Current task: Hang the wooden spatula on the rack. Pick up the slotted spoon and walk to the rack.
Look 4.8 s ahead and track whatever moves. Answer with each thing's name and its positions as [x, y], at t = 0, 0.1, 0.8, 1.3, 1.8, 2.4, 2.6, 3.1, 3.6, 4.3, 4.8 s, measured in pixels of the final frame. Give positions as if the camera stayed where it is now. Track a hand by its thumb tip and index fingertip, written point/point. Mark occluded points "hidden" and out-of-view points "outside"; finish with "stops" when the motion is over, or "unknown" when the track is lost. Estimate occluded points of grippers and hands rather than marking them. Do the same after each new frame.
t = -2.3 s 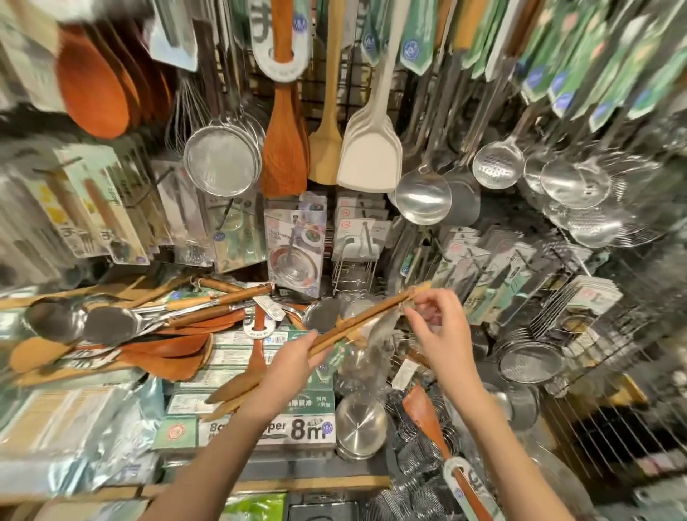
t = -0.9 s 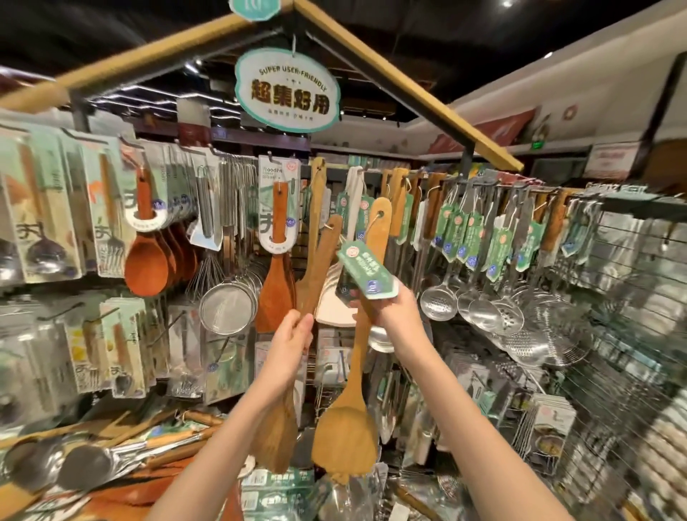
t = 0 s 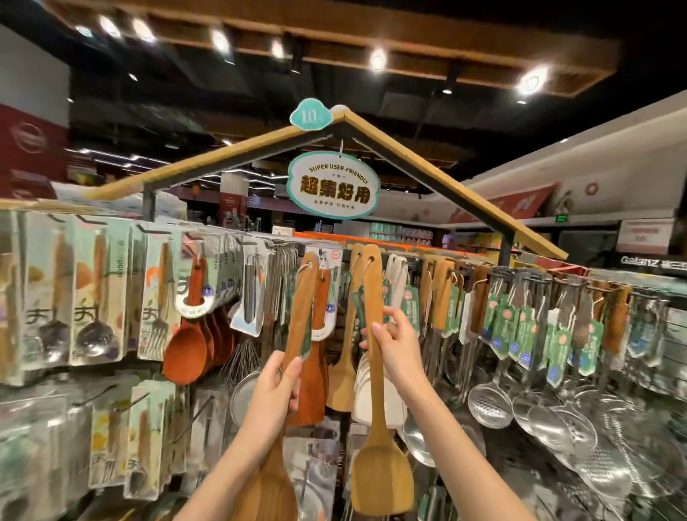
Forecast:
light bamboo spatula: [378, 395] [372, 394] [349, 362] [356, 363] [356, 363] hidden hidden hidden hidden hidden hidden
brown wooden spatula: [284, 397] [285, 397] [295, 387] [324, 375] [345, 372] [351, 371] [354, 358] stops
left hand: [299, 358]/[299, 373] [304, 357]/[304, 369] [309, 348]/[310, 360] [338, 348]/[339, 358] [362, 338]/[362, 346] [350, 357]/[351, 342] [343, 363]/[348, 348] [352, 378]/[347, 358] [386, 514]/[377, 476] outside outside
right hand: [376, 322]/[375, 307] [376, 323]/[376, 307] [360, 307]/[359, 297] [380, 267]/[376, 261] [367, 270]/[375, 243] [365, 273]/[368, 251] [366, 273]/[367, 251] [360, 298]/[369, 277] [421, 501]/[432, 461] outside outside

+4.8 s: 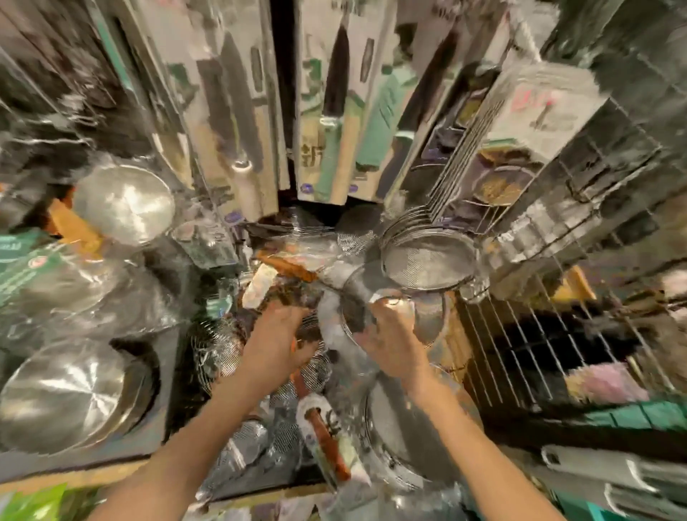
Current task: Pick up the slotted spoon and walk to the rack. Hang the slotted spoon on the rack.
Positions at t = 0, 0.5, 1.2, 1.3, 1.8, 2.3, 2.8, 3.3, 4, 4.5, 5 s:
steel turner with dark wooden handle and white tag: [335, 288] [330, 288] [322, 287] [315, 286] [227, 263] hidden hidden hidden hidden hidden hidden
left hand: [320, 341]/[309, 309] [303, 353]/[296, 326] [296, 273]/[294, 259] [279, 257]/[284, 249] [160, 156]/[157, 137] unknown
right hand: [354, 330]/[368, 300] [307, 295]/[313, 268] [304, 288]/[288, 262] [297, 289]/[281, 263] [207, 252]/[194, 214] unknown

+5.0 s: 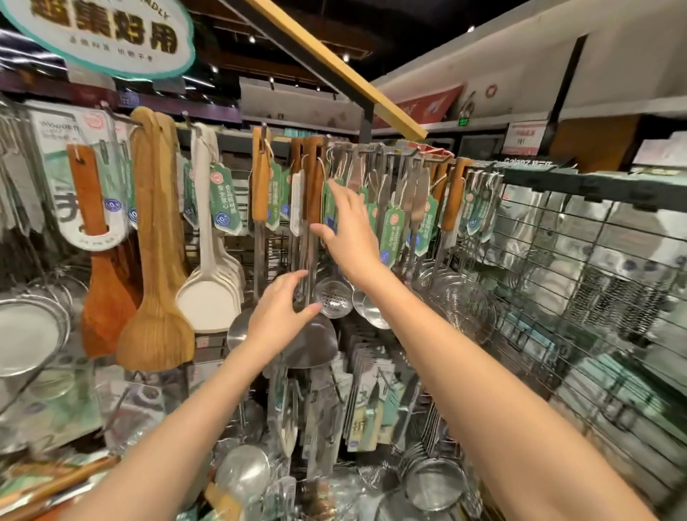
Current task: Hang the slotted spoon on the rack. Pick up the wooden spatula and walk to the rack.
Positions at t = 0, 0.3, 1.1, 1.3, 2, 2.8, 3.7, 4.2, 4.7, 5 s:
red-brown wooden spatula with label card: outside outside outside outside outside outside [426, 480] [355, 420] [210, 400] [168, 389]
left hand: [321, 300]/[305, 266] [345, 331]/[328, 295] [377, 456]/[355, 412] [376, 505]/[357, 459] outside outside [424, 478]/[410, 453] [363, 412]/[364, 399] [217, 382]/[215, 365] [167, 365]/[168, 350]
right hand: [313, 222]/[331, 178] [347, 299]/[359, 255] [385, 427]/[391, 382] [389, 486]/[392, 438] outside outside [454, 437]/[457, 405] [381, 355]/[401, 315] [214, 319]/[239, 257] [161, 310]/[185, 233]

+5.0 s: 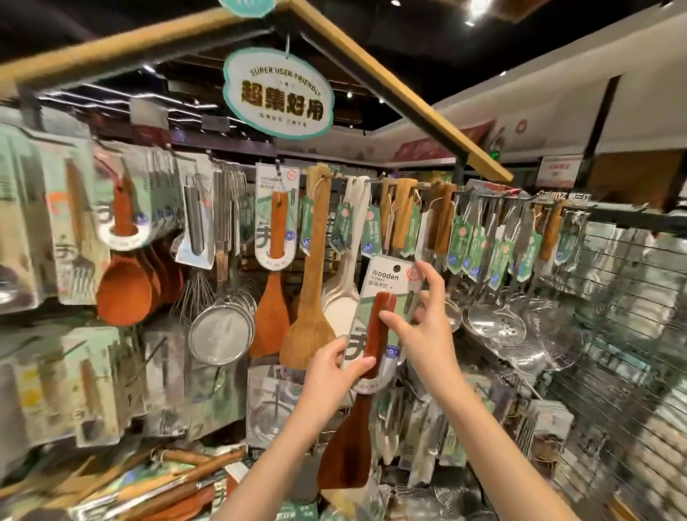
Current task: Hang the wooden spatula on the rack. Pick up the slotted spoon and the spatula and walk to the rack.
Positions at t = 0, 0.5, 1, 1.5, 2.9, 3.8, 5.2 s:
red-brown wooden spatula with label card: [367, 376] [314, 314] [284, 292] [275, 287] [271, 298] stops
steel turner with wooden handle: hidden hidden hidden hidden [152, 493] [152, 493] outside
left hand: [373, 357]/[373, 345] [315, 290]/[315, 273] [285, 252]/[284, 247] [275, 266]/[260, 240] [172, 503]/[153, 455] outside/[83, 507] [113, 497]/[121, 486]
right hand: [382, 314]/[413, 259] [313, 235]/[318, 189] [281, 203]/[285, 166] [280, 205]/[281, 180] [223, 487]/[233, 437] outside/[139, 508] [177, 516]/[191, 494]

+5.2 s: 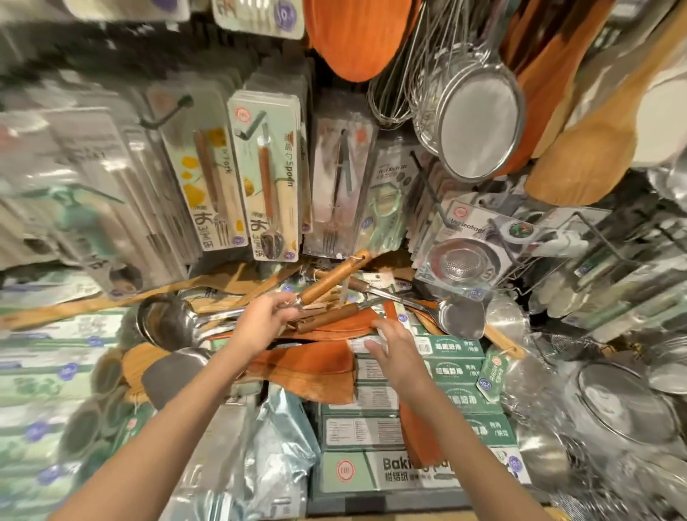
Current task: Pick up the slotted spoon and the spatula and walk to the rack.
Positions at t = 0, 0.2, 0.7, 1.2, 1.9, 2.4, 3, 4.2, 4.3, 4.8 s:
steel turner with wooden handle: [258, 325] [239, 326] [242, 362] [263, 365] [244, 378] [220, 372] [220, 373] [233, 454] [227, 461] [418, 430]
steel turner with dark wooden handle and green tag: [408, 303] [408, 303] [408, 303] [408, 303] [408, 303] [389, 317] [396, 325] [462, 368] [456, 372] [637, 411]
left hand: [296, 310]/[297, 300] [264, 311]/[267, 308] [258, 333]/[258, 338] [285, 318]/[282, 343] [261, 325]/[252, 344] [237, 320]/[229, 338] [224, 315]/[222, 330] [221, 418]/[237, 449] [215, 424]/[230, 456] [484, 398]/[482, 395]
right hand: [365, 338]/[369, 319] [344, 326]/[340, 311] [324, 328]/[315, 314] [313, 321]/[305, 305] [328, 339]/[328, 307] [403, 329]/[390, 306] [413, 333]/[396, 321] [443, 362]/[443, 372] [436, 366]/[441, 380] [545, 386]/[598, 424]

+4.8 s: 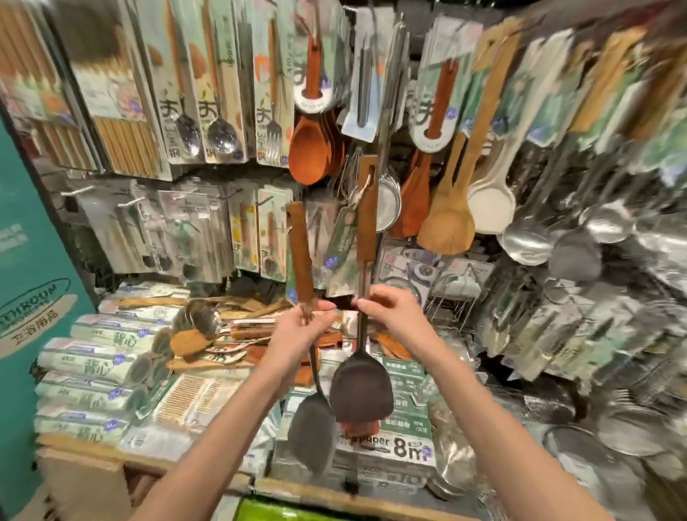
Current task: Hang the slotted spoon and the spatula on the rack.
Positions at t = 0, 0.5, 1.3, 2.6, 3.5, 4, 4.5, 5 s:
steel turner with wooden handle: [310, 338] [508, 307] [599, 237] [613, 205] [651, 191] [625, 193] [613, 176] [613, 176]
steel turner with dark wooden handle and green tag: [364, 295] [613, 244] outside [651, 185] outside hidden hidden hidden
left hand: [334, 313]/[333, 311] [548, 284]/[542, 299] [660, 212]/[652, 217] [654, 145]/[661, 165] outside/[680, 154] [646, 163]/[639, 159] [596, 195]/[586, 179] [555, 237]/[540, 216]
right hand: [354, 304]/[370, 318] [569, 257]/[571, 247] outside [654, 127]/outside outside [679, 91]/outside [652, 98]/outside [620, 196]/[639, 155]

